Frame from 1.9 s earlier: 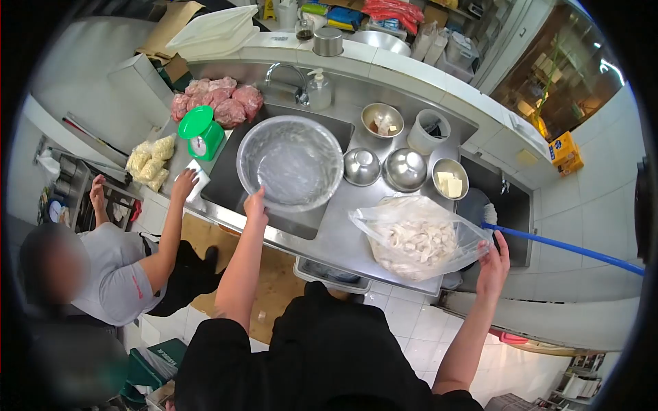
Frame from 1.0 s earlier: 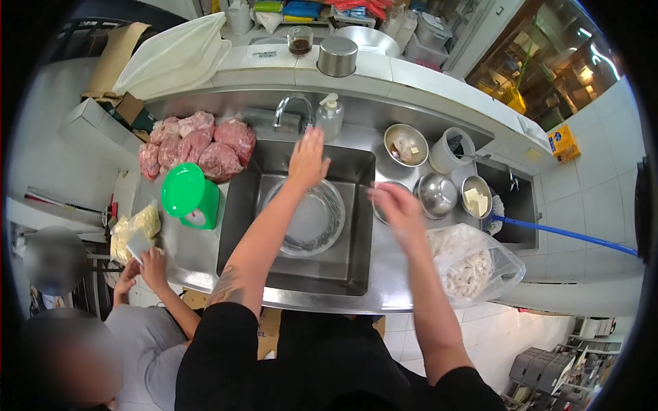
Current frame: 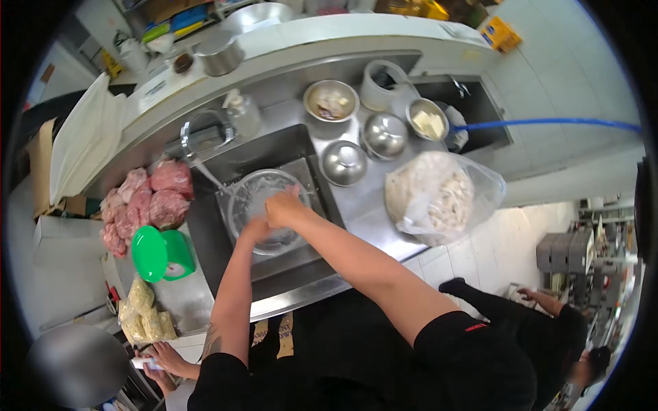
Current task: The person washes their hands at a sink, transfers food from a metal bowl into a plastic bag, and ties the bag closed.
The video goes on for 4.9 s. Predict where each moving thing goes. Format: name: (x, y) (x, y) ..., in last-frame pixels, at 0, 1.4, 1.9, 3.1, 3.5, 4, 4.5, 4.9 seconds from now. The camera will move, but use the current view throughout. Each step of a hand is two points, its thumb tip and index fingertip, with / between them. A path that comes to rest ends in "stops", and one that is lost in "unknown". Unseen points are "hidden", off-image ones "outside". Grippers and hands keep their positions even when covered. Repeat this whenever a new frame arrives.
plastic bag of white food pieces: (439, 197) (475, 217) (504, 204) (477, 205) (462, 200) (469, 203) (481, 202) (449, 195)
left hand: (274, 224)/(271, 217) (446, 203)/(442, 205) (487, 161)/(476, 164) (482, 191)/(477, 185) (465, 188)/(464, 189) (455, 174)/(455, 177) (474, 178)/(462, 194) (414, 194)/(410, 198)
right hand: (263, 211)/(265, 202) (510, 183)/(505, 162) (525, 138)/(516, 130) (479, 173)/(476, 173) (457, 176)/(448, 176) (473, 182)/(469, 181) (493, 175)/(492, 180) (478, 171)/(473, 173)

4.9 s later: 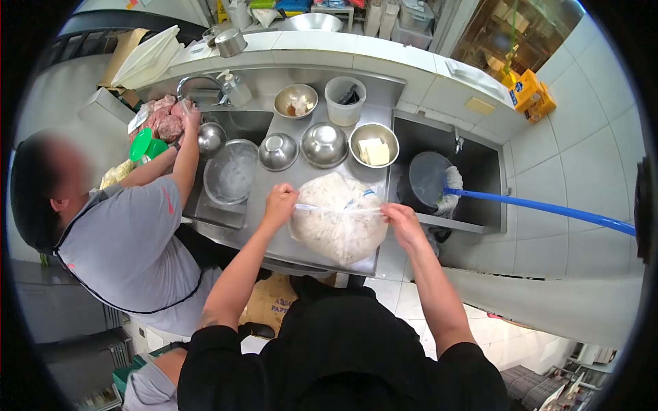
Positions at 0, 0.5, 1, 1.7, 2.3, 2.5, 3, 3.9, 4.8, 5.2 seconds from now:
plastic bag of white food pieces: (338, 217) (347, 215) (339, 219) (326, 218) (335, 220) (333, 221) (332, 220) (328, 221) (316, 219) (316, 219)
left hand: (297, 193)/(295, 196) (315, 157)/(324, 165) (311, 181)/(317, 193) (339, 181)/(353, 180) (329, 212)/(329, 212) (332, 217)/(335, 220) (331, 214)/(331, 208) (326, 209)/(326, 212) (279, 364)/(280, 370) (249, 367)/(253, 367)
right hand: (384, 208)/(379, 210) (345, 238)/(347, 245) (376, 195)/(378, 203) (346, 200)/(352, 203) (364, 229)/(366, 230) (341, 226)/(339, 227) (360, 192)/(358, 191) (334, 214)/(337, 212) (321, 268)/(320, 272) (230, 291)/(236, 284)

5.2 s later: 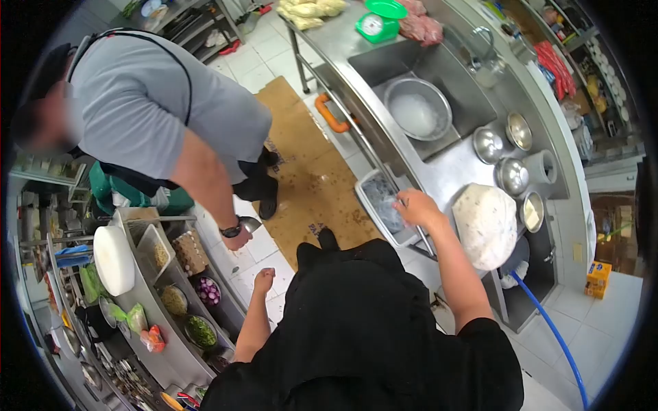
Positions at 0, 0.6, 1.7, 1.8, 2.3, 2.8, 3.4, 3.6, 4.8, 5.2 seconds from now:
clear plastic carrier bag: hidden hidden hidden hidden hidden outside outside outside (215, 74) (231, 102)
left hand: (273, 268)/(273, 270) (261, 259)/(264, 264) (168, 86)/(168, 88) (163, 65)/(162, 67) outside outside outside outside unknown
right hand: (395, 207)/(401, 205) (324, 120)/(325, 122) outside outside outside (252, 5)/(252, 9) outside outside (194, 87)/(191, 94) unknown

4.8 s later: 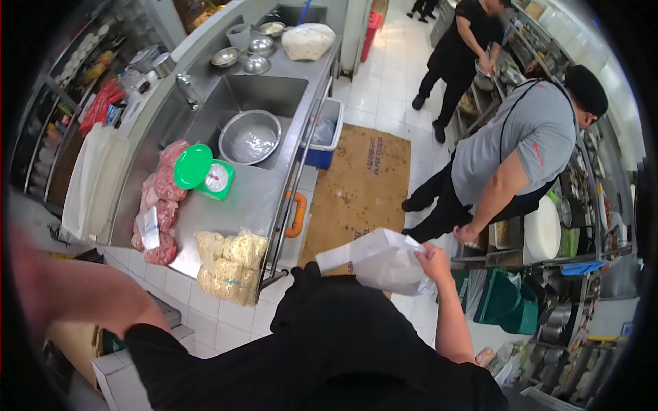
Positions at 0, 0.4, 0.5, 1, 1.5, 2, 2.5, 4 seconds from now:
clear plastic carrier bag: (386, 261) (394, 204) (396, 185) (400, 125) (399, 65) (405, 52) (400, 55) (372, 62)

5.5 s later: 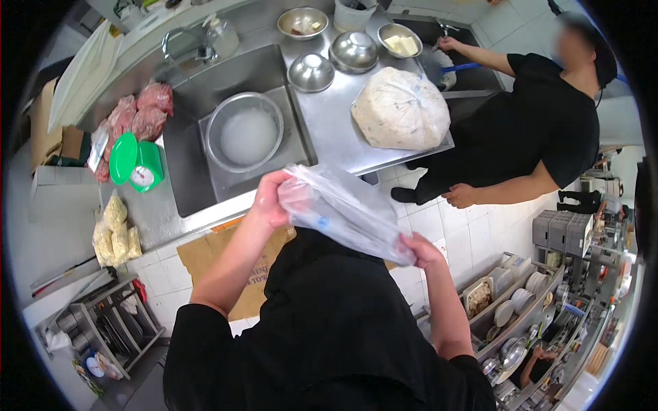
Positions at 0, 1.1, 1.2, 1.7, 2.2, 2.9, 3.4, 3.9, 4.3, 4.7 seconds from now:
plastic bag of white food pieces: (401, 109) (398, 112) (402, 110) (402, 110) (398, 113) (420, 117) (441, 113) (399, 125) (382, 128) (374, 125)
clear plastic carrier bag: (342, 213) (299, 127) (299, 119) (336, 129) (337, 130) (362, 104) (366, 115) (369, 99) (383, 111) (384, 119)
left hand: (292, 175)/(307, 179) (229, 99)/(239, 92) (240, 92)/(248, 84) (291, 121)/(282, 109) (291, 118)/(288, 115) (327, 86)/(323, 85) (338, 98)/(332, 93) (393, 80)/(380, 75) (435, 123)/(420, 105) (445, 114)/(431, 95)
right hand: (401, 237)/(394, 241) (414, 113)/(413, 91) (393, 103)/(392, 94) (377, 117)/(374, 98) (419, 114)/(415, 92) (452, 101)/(443, 92) (484, 92)/(472, 77) (415, 110)/(398, 94) (435, 108)/(436, 91) (432, 114)/(419, 117)

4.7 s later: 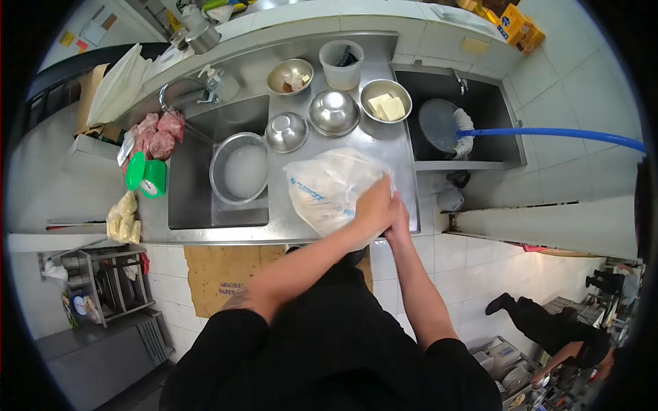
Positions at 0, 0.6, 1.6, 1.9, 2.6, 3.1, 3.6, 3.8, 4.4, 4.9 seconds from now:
plastic bag of white food pieces: (341, 193) (356, 186) (329, 190) (323, 190) (324, 192) (322, 203) (323, 205) (327, 201) (329, 198) (322, 205)
clear plastic carrier bag: (329, 195) (337, 190) (311, 194) (302, 198) (289, 200) (299, 211) (302, 211) (312, 209) (316, 206) (303, 214)
left hand: (393, 202)/(384, 176) (407, 197)/(410, 175) (258, 191)/(264, 195) (252, 188)/(262, 186) (239, 172)/(258, 157) (276, 149)/(276, 161) (305, 166)/(317, 172) (318, 210)/(307, 211) (318, 185)/(315, 189) (311, 181)/(305, 185)
right hand: (397, 194)/(385, 194) (407, 171)/(405, 171) (369, 187)/(375, 180) (386, 178)/(394, 154) (349, 157)/(344, 151) (277, 188)/(285, 192) (325, 181)/(323, 174) (315, 172)/(313, 170) (328, 201)/(318, 179) (315, 188)/(311, 188)

